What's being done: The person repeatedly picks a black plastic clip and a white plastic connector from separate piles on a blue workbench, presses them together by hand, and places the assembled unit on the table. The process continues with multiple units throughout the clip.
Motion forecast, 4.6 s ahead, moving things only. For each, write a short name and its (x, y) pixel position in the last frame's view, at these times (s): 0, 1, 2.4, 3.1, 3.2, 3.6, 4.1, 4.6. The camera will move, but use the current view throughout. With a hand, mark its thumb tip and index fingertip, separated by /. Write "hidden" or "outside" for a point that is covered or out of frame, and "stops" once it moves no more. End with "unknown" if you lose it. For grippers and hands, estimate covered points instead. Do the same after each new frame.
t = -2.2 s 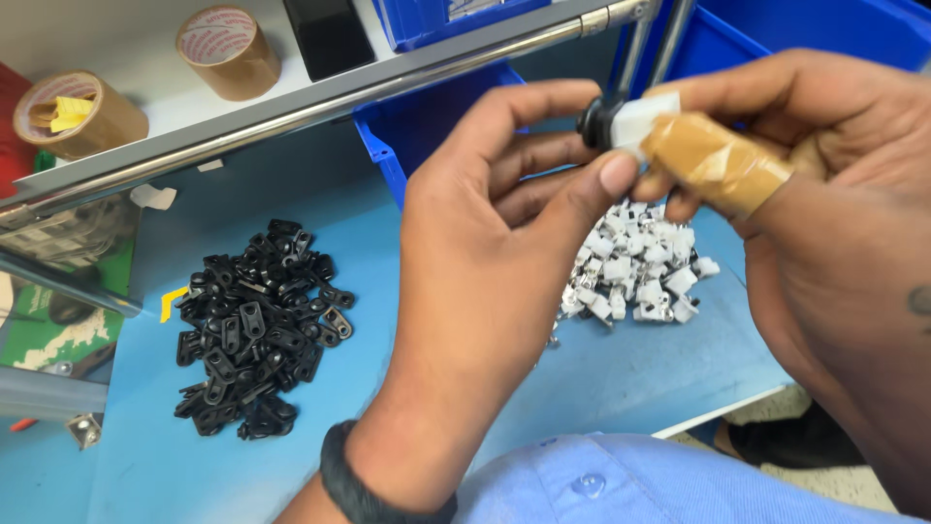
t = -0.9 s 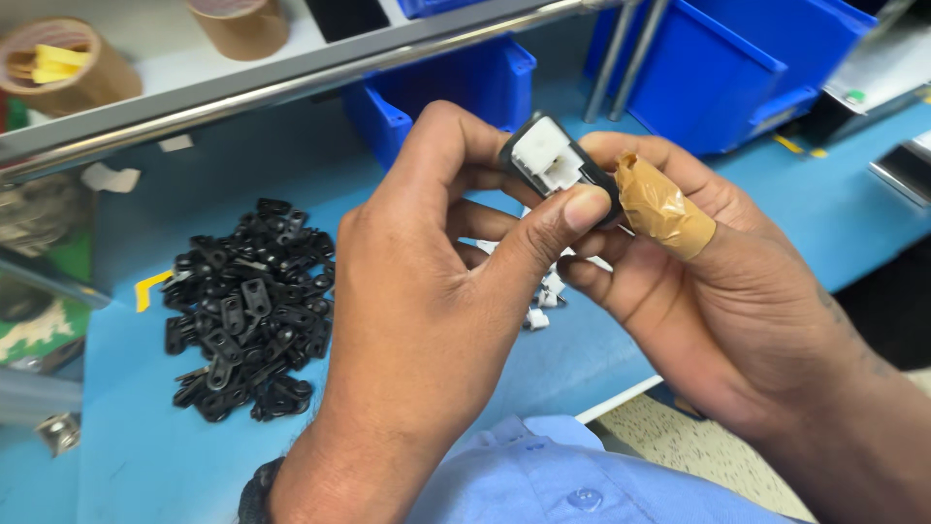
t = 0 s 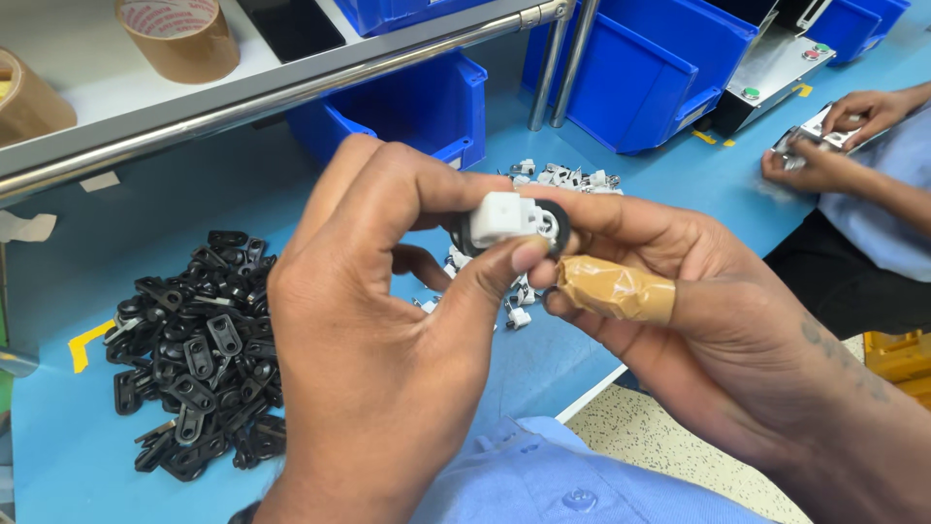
black plastic clip: (550, 226) (247, 220) (296, 380) outside outside outside hidden hidden
white plastic connector: (506, 220) (325, 293) (351, 361) hidden hidden hidden hidden hidden
black plastic clip: hidden hidden hidden (259, 434) (259, 434) (255, 433) (354, 365) (376, 360)
white plastic connector: hidden (336, 394) (336, 394) (402, 368) (406, 366) (420, 360) (373, 337) (401, 338)
left hand: (542, 242)/(508, 213) (253, 251)/(293, 213) (313, 322)/(318, 272) outside outside (272, 445)/(269, 412) (366, 359)/(354, 350) (380, 327)/(395, 321)
right hand: (603, 261)/(538, 213) (379, 272)/(366, 245) (325, 286)/(328, 303) (400, 357)/(383, 353) (417, 355)/(395, 356) (430, 371)/(425, 357) (375, 358)/(380, 333) (430, 360)/(408, 326)

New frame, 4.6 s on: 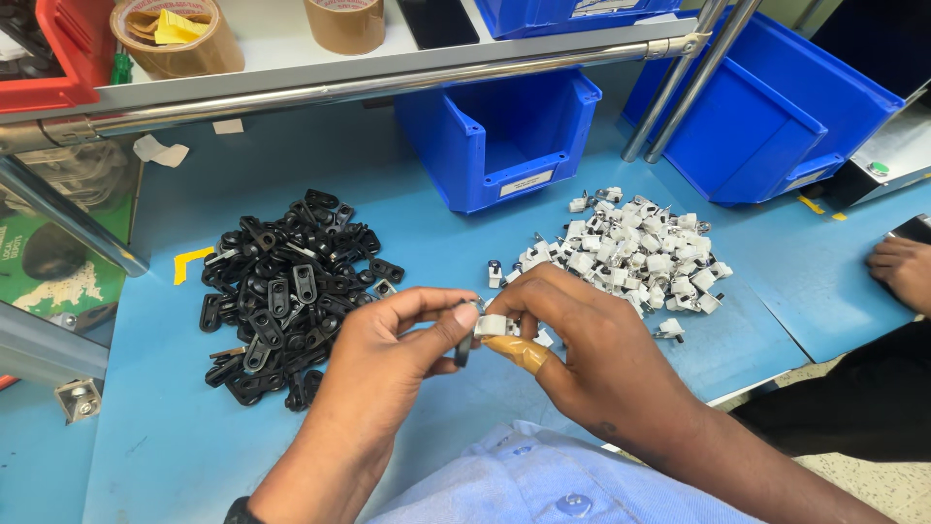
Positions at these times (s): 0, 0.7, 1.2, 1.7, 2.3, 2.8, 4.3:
black plastic clip: (465, 341) (542, 291) (559, 251) (564, 272) (537, 256) (525, 272) (568, 305)
white plastic connector: (492, 326) (567, 254) (558, 260) (553, 274) (534, 256) (543, 264) (548, 345)
left hand: (473, 310)/(482, 308) (547, 297)/(525, 237) (551, 302)/(547, 235) (537, 307)/(555, 251) (523, 291)/(519, 250) (539, 295)/(524, 230) (508, 276)/(532, 271)
right hand: (512, 354)/(501, 316) (567, 270)/(551, 259) (581, 267)/(572, 252) (580, 276)/(569, 289) (563, 280)/(534, 267) (568, 282)/(532, 267) (574, 291)/(554, 288)

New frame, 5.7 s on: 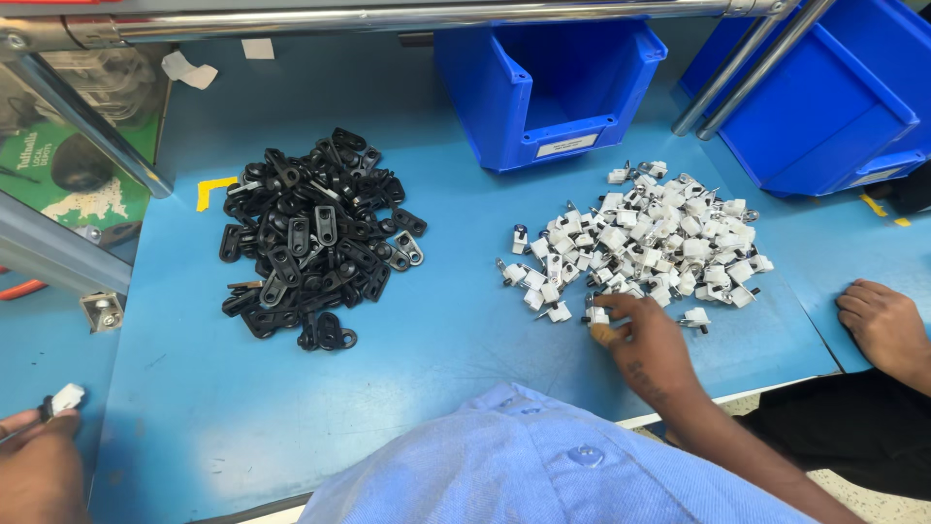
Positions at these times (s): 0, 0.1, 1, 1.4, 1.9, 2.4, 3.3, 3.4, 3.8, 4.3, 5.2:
black plastic clip: (51, 409) (64, 408) (65, 426) (65, 426) (65, 426) (65, 426) (65, 426) (65, 426) (65, 426) (65, 426) hidden
black plastic clip: (336, 336) (336, 336) (446, 307) (482, 297) (495, 289) (582, 217) (618, 235) (622, 238) (665, 208) (650, 181) (623, 208)
white plastic connector: (598, 314) (591, 319) (526, 282) (515, 278) (547, 261) (636, 200) (614, 250) (623, 249) (679, 181) (700, 162) (634, 268)
left hand: (69, 417)/(36, 414) (119, 398)/(82, 396) (452, 312)/(452, 280) (498, 275)/(505, 252) (527, 277)/(533, 237) (635, 287)/(596, 137) (633, 310)/(646, 221) (653, 303)/(658, 223) (748, 235)/(702, 201) (844, 173)/(817, 151) (724, 228)/(703, 209)
right hand: (597, 333)/(600, 304) (585, 340)/(587, 309) (525, 301)/(518, 279) (517, 307)/(521, 264) (563, 300)/(559, 246) (694, 211)/(664, 178) (683, 283)/(655, 278) (705, 279)/(667, 275) (789, 244)/(710, 221) (828, 212)/(714, 165) (711, 247)/(681, 229)

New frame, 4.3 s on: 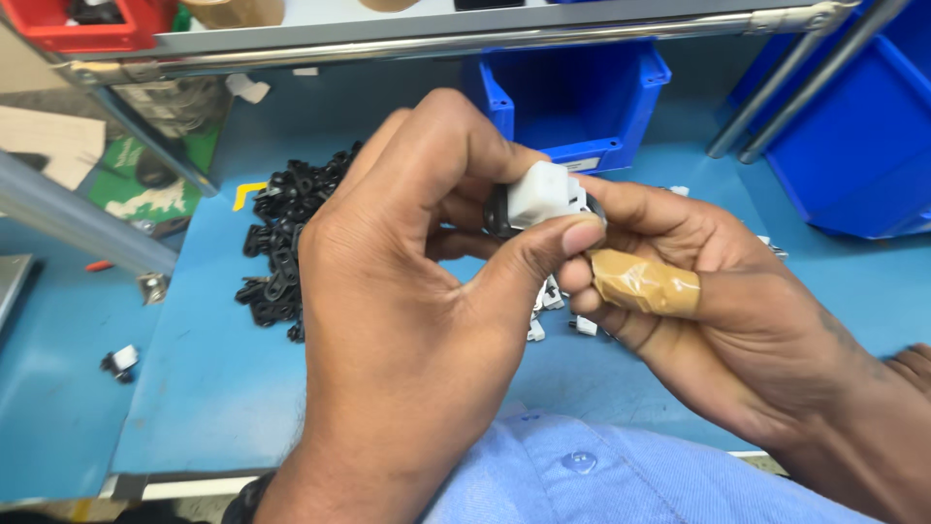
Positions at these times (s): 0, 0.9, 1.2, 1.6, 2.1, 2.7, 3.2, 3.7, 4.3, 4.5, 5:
black plastic clip: (512, 211) (507, 240) (369, 212) (293, 371) (78, 370) stops
white plastic connector: (543, 196) (509, 298) (383, 253) (307, 357) (89, 359) stops
black plastic clip: hidden hidden hidden (276, 339) (276, 339) (317, 342) (393, 377) (430, 319) (348, 260) (355, 249) (371, 239)
white plastic connector: hidden hidden hidden hidden (511, 305) (535, 319) (526, 342) (461, 297) (428, 232) (420, 227) (419, 244)
left hand: (583, 218)/(535, 197) (489, 263)/(505, 243) (318, 218)/(348, 199) (269, 361)/(284, 356) (158, 353)/(141, 340) (314, 352)/(321, 333) (415, 384)/(407, 368) (439, 296)/(451, 280) (383, 297)/(409, 214) (388, 280)/(419, 198) (405, 290)/(419, 198)
right hand: (630, 254)/(559, 200) (555, 280)/(536, 259) (414, 272)/(403, 223) (335, 385)/(335, 356) (498, 313)/(521, 296) (539, 328)/(533, 319) (530, 357)/(523, 341) (471, 319)/(469, 284) (438, 263)/(436, 237) (429, 251)/(437, 215) (410, 262)/(424, 232)

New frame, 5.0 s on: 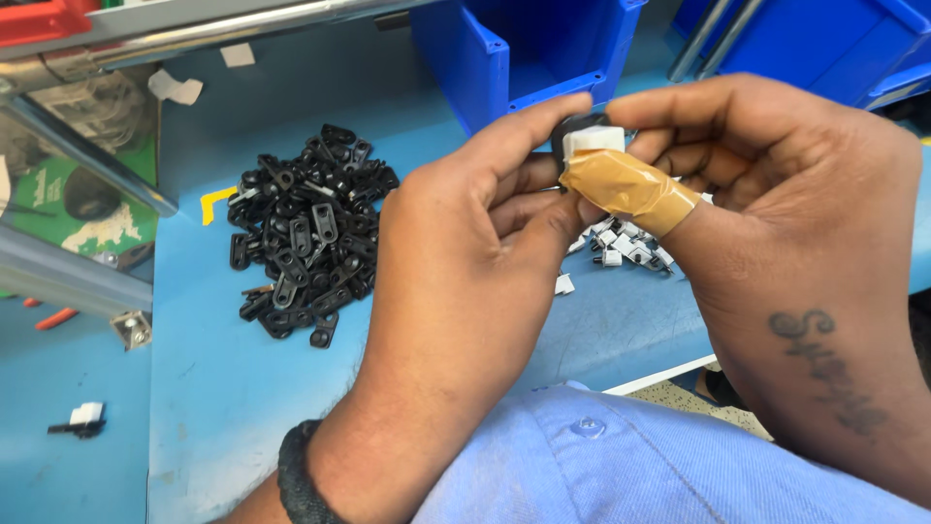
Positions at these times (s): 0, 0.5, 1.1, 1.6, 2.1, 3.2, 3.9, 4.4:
black plastic clip: (575, 134) (633, 166) (633, 150) (717, 142) (717, 136) (567, 129) (352, 324) (104, 409)
white plastic connector: (594, 144) (637, 182) (674, 136) (742, 99) (769, 120) (570, 211) (360, 309) (109, 394)
left hand: (583, 200)/(582, 92) (628, 218)/(616, 117) (633, 182)/(590, 150) (700, 139)/(664, 106) (742, 169)/(681, 132) (515, 144)/(529, 127) (338, 318)/(350, 310) (144, 397)/(102, 395)
right hand: (596, 163)/(591, 131) (638, 178)/(626, 178) (683, 154)/(625, 147) (738, 202)/(644, 155) (788, 204)/(689, 147) (562, 188)/(548, 194) (485, 293)/(493, 279) (697, 237)/(710, 222)

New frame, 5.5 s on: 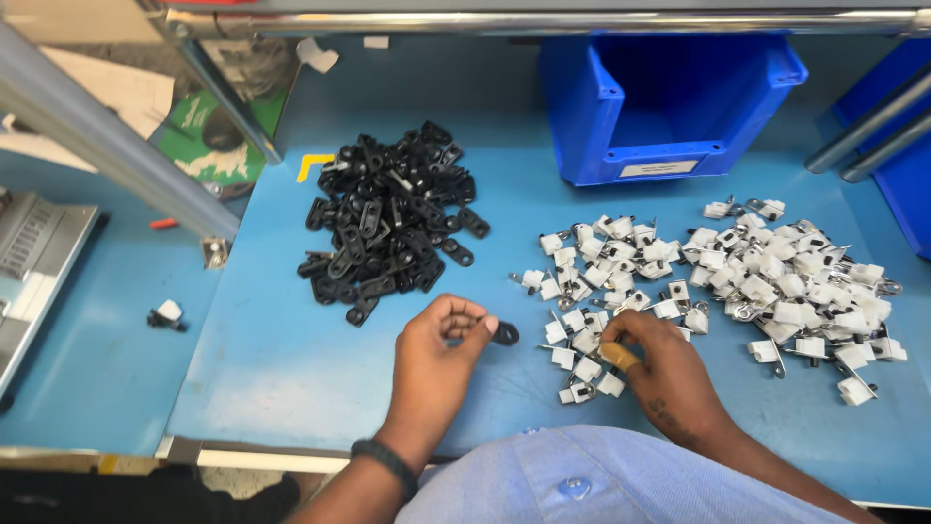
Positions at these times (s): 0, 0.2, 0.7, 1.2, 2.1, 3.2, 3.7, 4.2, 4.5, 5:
black plastic clip: (500, 332) (477, 360) (553, 300) (610, 339) (657, 349) outside (880, 229) (629, 275) (445, 304) (229, 282)
white plastic connector: hidden (606, 324) (618, 290) (656, 336) (719, 339) outside (881, 245) (667, 268) (461, 285) (255, 282)
left hand: (496, 321)/(484, 317) (473, 333)/(473, 336) (572, 313)/(569, 291) (620, 345)/(634, 305) (696, 342)/(689, 300) outside (916, 300)/(904, 222) (716, 341)/(704, 235) (476, 354)/(449, 303) (253, 325)/(197, 284)
right hand: (605, 352)/(612, 341) (604, 337)/(598, 322) (595, 304)/(590, 273) (643, 365)/(651, 314) (710, 384)/(731, 331) outside (926, 277)/(852, 261) (722, 297)/(635, 255) (564, 309)/(493, 279) (316, 303)/(326, 232)

